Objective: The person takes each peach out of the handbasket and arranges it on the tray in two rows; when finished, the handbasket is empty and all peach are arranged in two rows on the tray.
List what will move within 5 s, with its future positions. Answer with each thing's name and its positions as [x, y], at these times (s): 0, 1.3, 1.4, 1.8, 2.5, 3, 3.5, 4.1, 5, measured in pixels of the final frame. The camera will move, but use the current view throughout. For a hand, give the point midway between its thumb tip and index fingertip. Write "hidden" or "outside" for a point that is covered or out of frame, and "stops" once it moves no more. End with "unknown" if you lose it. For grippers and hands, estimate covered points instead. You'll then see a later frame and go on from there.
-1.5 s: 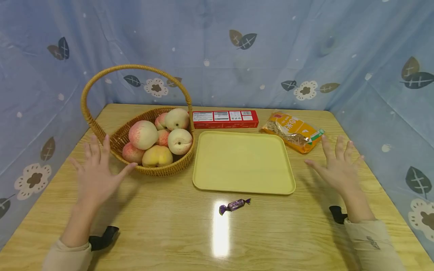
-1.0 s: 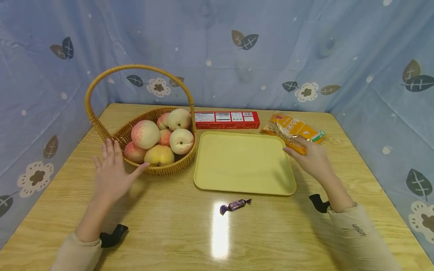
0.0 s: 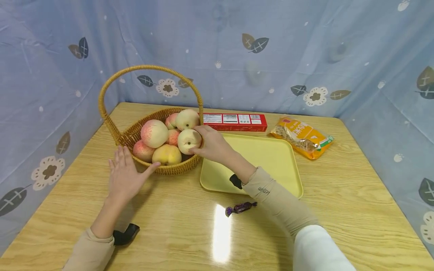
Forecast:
pale peach with pink blush: [189, 142] [198, 136] [202, 135] [217, 130] [222, 131] [215, 135] [212, 133] [214, 135] [215, 137]
right hand: [192, 139] [199, 135] [203, 135] [217, 130] [222, 132] [216, 135] [214, 132] [215, 136] [212, 119]

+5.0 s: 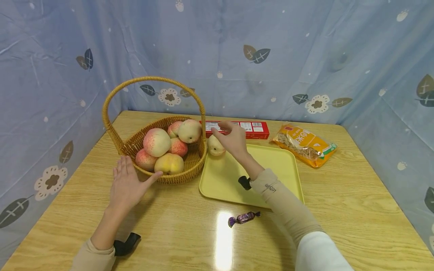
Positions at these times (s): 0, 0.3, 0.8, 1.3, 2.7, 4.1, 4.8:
pink and cream peach: [157, 142] [157, 142] [157, 142] [158, 141] [188, 146] [238, 139] [239, 147]
right hand: [214, 126] [191, 133] [157, 135] [158, 142] [191, 145] [242, 136] [242, 145]

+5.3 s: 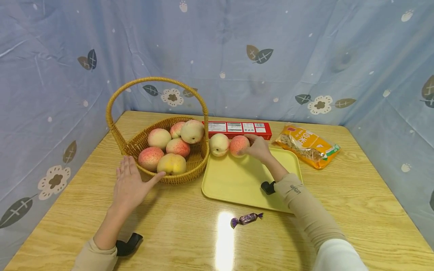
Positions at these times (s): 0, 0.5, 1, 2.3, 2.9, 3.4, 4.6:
pale peach with pink speckles: [192, 131] [192, 131] [192, 131] [192, 130] [191, 132] [190, 134] [215, 136]
right hand: [241, 145] [242, 140] [217, 140] [185, 129] [186, 128] [187, 134] [215, 134]

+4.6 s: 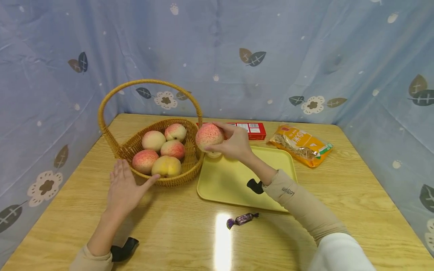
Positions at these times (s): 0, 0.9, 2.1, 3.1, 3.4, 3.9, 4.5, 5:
pale peach with pink blush: [214, 153] [214, 153] [214, 153] [214, 153] [214, 153] [214, 153] [214, 153] [216, 167]
pale peach with pink speckles: [209, 138] [249, 136] [256, 146] stops
right hand: [209, 135] [250, 132] [257, 142] [256, 148] [255, 149] [256, 144] [222, 163] [218, 167]

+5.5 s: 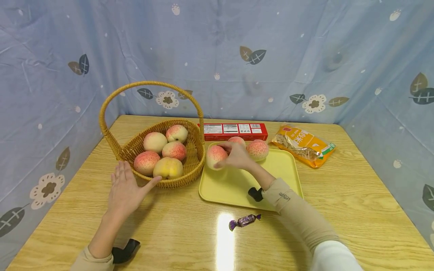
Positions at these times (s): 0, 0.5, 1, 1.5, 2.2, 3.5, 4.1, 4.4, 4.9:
pale peach with pink blush: [216, 157] [214, 146] stops
yellow peach: [168, 169] [168, 169] [168, 169] [168, 169] [166, 169] [198, 153] [235, 146] [247, 141] [271, 137]
right hand: [216, 156] [213, 147] [212, 145] [203, 140] [169, 163] [203, 152] [240, 145] [253, 141] [278, 136]

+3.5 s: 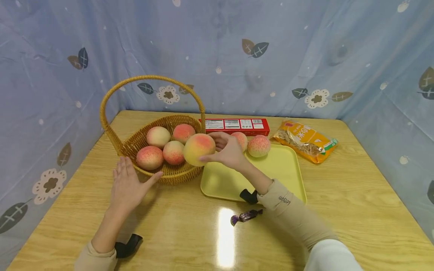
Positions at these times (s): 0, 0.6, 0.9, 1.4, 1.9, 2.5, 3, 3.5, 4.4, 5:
yellow peach: [199, 149] [237, 142] [249, 137] [273, 133] [288, 139] [284, 147] stops
right hand: [205, 148] [242, 142] [255, 137] [280, 133] [294, 138] [289, 146] [288, 148] [290, 144] [225, 145] [182, 151]

